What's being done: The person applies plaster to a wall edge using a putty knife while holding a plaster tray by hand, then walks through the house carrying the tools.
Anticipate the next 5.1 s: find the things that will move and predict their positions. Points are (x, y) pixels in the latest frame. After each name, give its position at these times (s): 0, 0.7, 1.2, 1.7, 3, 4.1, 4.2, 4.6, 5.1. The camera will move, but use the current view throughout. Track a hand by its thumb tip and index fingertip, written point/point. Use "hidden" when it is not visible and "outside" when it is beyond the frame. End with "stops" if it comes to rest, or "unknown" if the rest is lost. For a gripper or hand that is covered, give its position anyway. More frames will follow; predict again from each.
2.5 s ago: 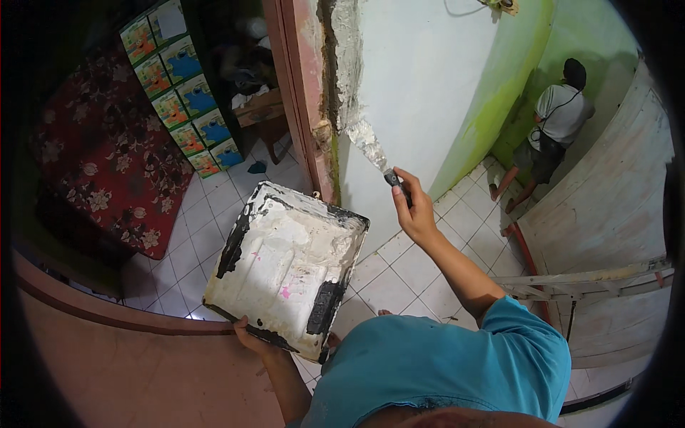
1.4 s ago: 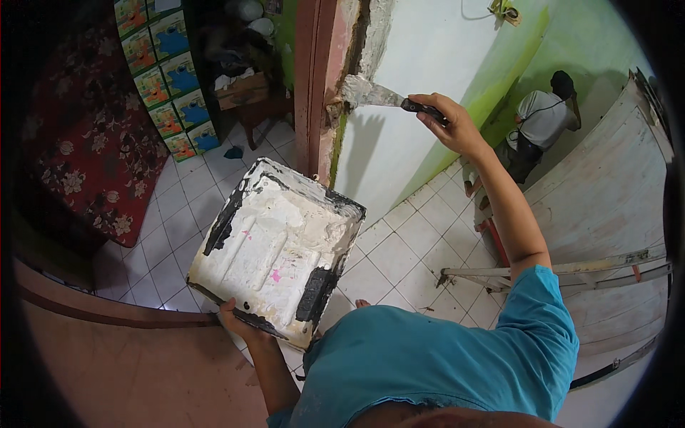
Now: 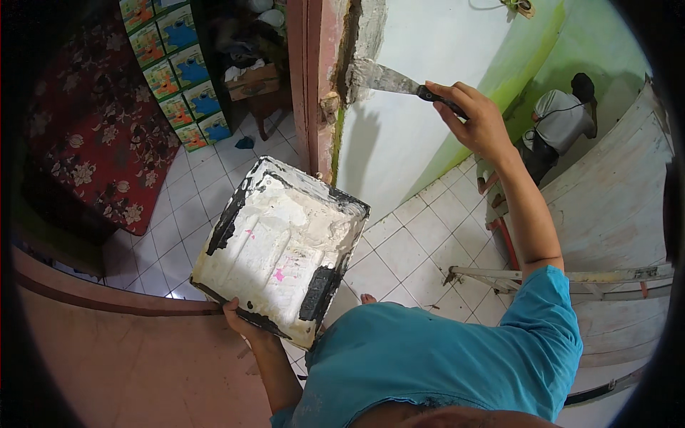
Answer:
plaster-coated black paint tray: (280, 251) (262, 256) (261, 261) (268, 256) (267, 257) (264, 258) (265, 258) (266, 258) (272, 239)
black-handled putty knife: (408, 86) (365, 101) (361, 88) (339, 213) (332, 235) (327, 242) (327, 244) (331, 246) (337, 232)
left hand: (235, 300)/(234, 277) (217, 298)/(223, 271) (215, 302)/(223, 274) (227, 295)/(231, 275) (228, 291)/(228, 274) (228, 291)/(225, 274) (228, 291)/(225, 275) (227, 291)/(227, 276) (228, 278)/(229, 264)
right hand: (439, 105)/(428, 85) (395, 123)/(382, 100) (391, 116)/(379, 94) (367, 218)/(355, 206) (351, 237)/(339, 232) (346, 242)/(337, 235) (347, 243)/(338, 236) (351, 248)/(343, 240) (358, 234)/(347, 228)

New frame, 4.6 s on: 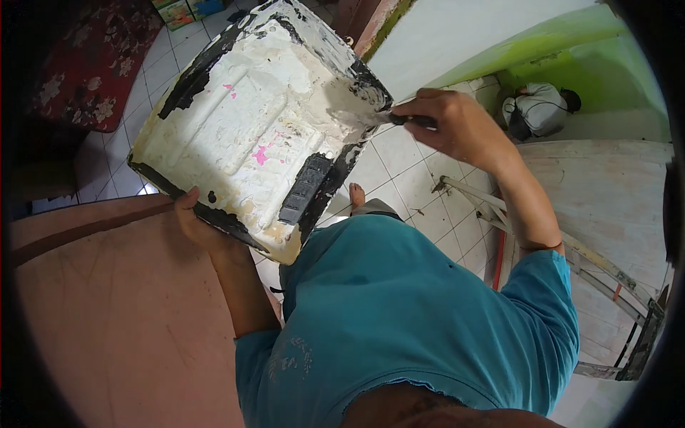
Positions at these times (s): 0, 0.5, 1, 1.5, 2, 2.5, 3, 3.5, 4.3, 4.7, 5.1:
plaster-coated black paint tray: (261, 128) (274, 98) (293, 111) (233, 77) (172, 46) (202, 62) (149, 46) (164, 38) (204, 48) (208, 47) (210, 46)
black-handled putty knife: (382, 118) (400, 97) (465, 108) (459, 58) outside (310, 33) outside outside (334, 35) (345, 42) (352, 32)
left hand: (191, 190)/(195, 162) (193, 167)/(198, 142) (202, 209)/(200, 159) (113, 185)/(135, 110) (82, 111)/(119, 69) (128, 93)/(151, 71) (66, 118)/(105, 73) (74, 109)/(113, 63) (128, 82)/(150, 63) stops
right hand: (416, 127)/(404, 112) (434, 109)/(418, 94) (476, 117)/(465, 105) (476, 71)/(462, 64) outside (315, 14)/(334, 23) outside outside (356, 17)/(351, 29) (380, 20)/(368, 34) (385, 11)/(376, 25)

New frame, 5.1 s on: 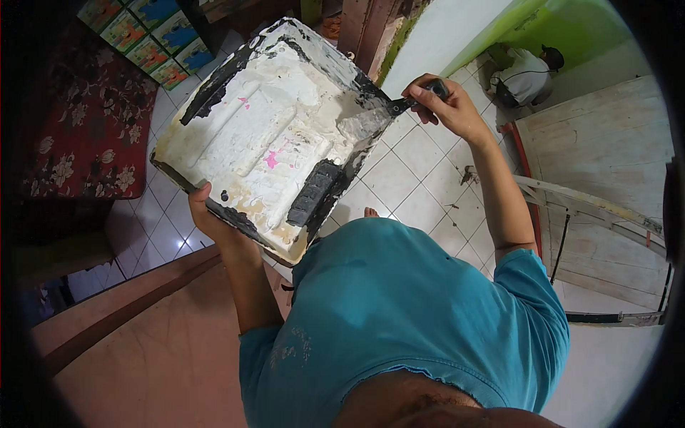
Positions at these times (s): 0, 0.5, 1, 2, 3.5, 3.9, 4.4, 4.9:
plaster-coated black paint tray: (271, 139) (253, 154) (257, 162) (254, 172) (244, 212) (245, 219) (249, 203) (247, 200)
black-handled putty knife: (390, 109) (369, 124) (387, 130) (392, 141) hidden hidden hidden hidden
left hand: (206, 185)/(208, 156) (191, 198)/(194, 168) (185, 211)/(191, 178) (183, 224)/(191, 189) (176, 296)/(176, 230) (186, 312)/(185, 240) (188, 296)/(191, 226) (181, 289)/(185, 216)
right hand: (413, 88)/(406, 97) (405, 105)/(394, 116) (437, 123)/(422, 130) (437, 153)/(422, 153) unknown

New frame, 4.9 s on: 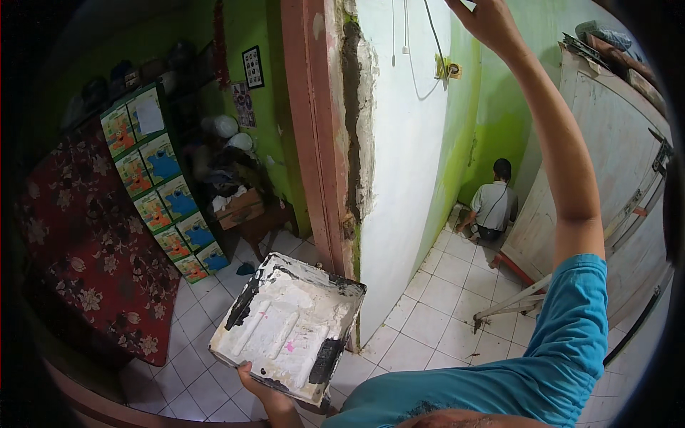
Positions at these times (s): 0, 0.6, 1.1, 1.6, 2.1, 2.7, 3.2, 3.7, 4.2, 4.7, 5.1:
black-handled putty knife: hidden hidden (399, 2) outside outside outside outside (399, 14) (400, 5) (404, 8) (413, 7)
left hand: (247, 364)/(252, 334) (242, 363)/(246, 339) (240, 360)/(245, 338) (241, 362)/(248, 337) (246, 364)/(253, 341) (244, 373)/(255, 350) (243, 367)/(251, 342) (245, 364)/(252, 340) (245, 365)/(250, 340) (248, 365)/(253, 342) (250, 362)/(256, 338)
right hand: outside outside (447, 5)/outside (442, 3)/outside outside outside (422, 18)/(415, 5) (426, 31)/(418, 18) (430, 18)/(422, 7) (436, 22)/(428, 10) (448, 18)/(440, 8)

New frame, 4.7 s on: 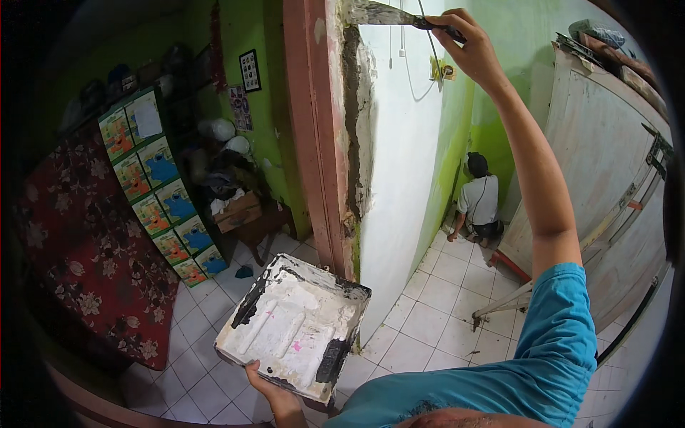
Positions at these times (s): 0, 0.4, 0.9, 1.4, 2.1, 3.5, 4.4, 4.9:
black-handled putty knife: (407, 18) (416, 17) (412, 8) (407, 17) (400, 29) (414, 38) (394, 34) (403, 38)
left hand: (256, 362)/(260, 340) (259, 359)/(264, 336) (258, 361)/(263, 340) (258, 360)/(262, 342) (263, 360)/(265, 337) (262, 350)/(266, 325) unknown
right hand: (437, 31)/(429, 20) (448, 28)/(440, 18) (446, 9)/(437, 4) outside (425, 40)/(420, 28) (439, 58)/(438, 48) (418, 53)/(414, 43) (427, 60)/(426, 50)

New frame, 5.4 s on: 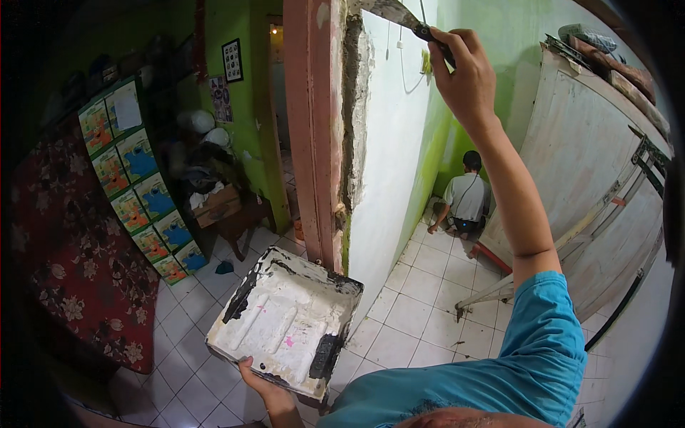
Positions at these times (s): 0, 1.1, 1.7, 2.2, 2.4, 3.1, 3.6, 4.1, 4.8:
plaster-coated black paint tray: (285, 320) (291, 320) (292, 322) (282, 322) (283, 322) (281, 327) (280, 305) (279, 303) (293, 292)
black-handled putty knife: (412, 22) (428, 105) (340, 281) (324, 301) (327, 303) (337, 295) (337, 284) (335, 281) (372, 247)
left hand: (249, 358)/(252, 334) (259, 357)/(258, 341) (262, 352)/(258, 337) (257, 350)/(253, 336) (256, 351)/(254, 337) (257, 354)/(253, 340) (252, 322)/(249, 313) (250, 320)/(247, 311) (246, 326)/(248, 305)
right hand: (436, 47)/(436, 36) (441, 121)/(439, 108) (350, 276)/(351, 274) (332, 302)/(337, 298) (333, 303)/(339, 299) (337, 283)/(343, 283) (339, 276)/(343, 276) (340, 269)/(346, 272) (391, 236)/(387, 245)

